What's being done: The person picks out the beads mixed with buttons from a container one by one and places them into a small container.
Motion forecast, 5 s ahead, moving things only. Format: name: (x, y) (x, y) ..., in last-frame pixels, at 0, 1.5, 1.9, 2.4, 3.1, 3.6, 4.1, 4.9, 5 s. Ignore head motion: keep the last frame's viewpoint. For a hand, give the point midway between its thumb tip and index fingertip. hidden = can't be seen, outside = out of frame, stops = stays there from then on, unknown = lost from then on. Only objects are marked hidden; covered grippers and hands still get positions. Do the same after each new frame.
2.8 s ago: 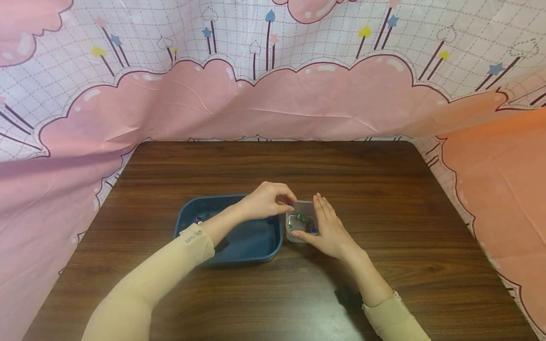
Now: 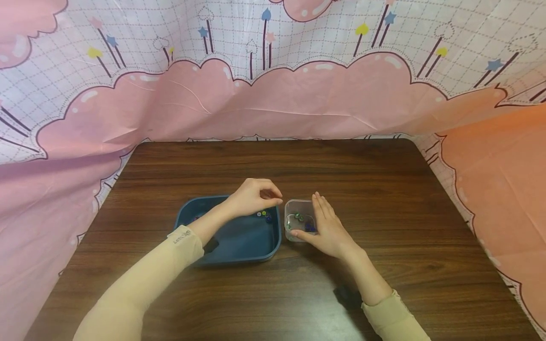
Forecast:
blue glass bead: (269, 218) (269, 218) (269, 218) (269, 218) (269, 220) (270, 219) (269, 215) (278, 207) (281, 206)
left hand: (285, 200) (270, 212) (271, 215) (273, 219) (275, 220) (275, 219) (273, 215) (281, 207) (285, 207)

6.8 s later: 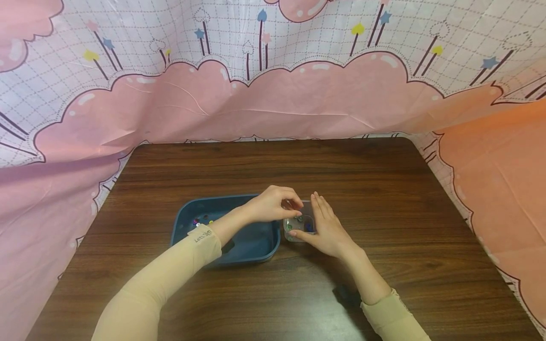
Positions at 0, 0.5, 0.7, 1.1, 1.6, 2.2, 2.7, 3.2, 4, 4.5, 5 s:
left hand: (304, 211) (302, 211) (298, 210) (289, 212) (276, 213) (257, 225) (244, 241) (247, 251) (264, 253) (247, 251) (221, 251)

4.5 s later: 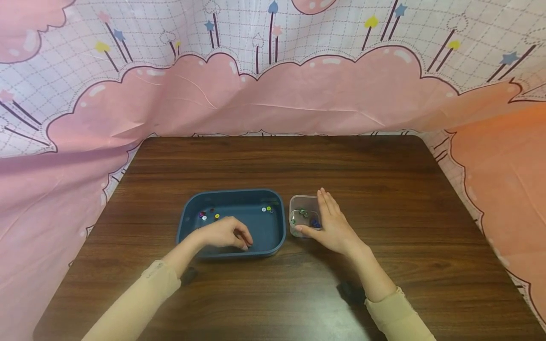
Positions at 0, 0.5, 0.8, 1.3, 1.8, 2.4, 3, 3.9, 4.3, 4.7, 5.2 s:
clear greenish glass bead: hidden hidden hidden hidden (212, 249) (220, 241) (241, 229) (292, 208) (304, 203) (308, 201) hidden
left hand: (253, 246) (227, 245) (218, 247) (216, 248) (217, 248) (224, 240) (245, 228) (296, 209) (307, 203) (313, 202) (316, 199)

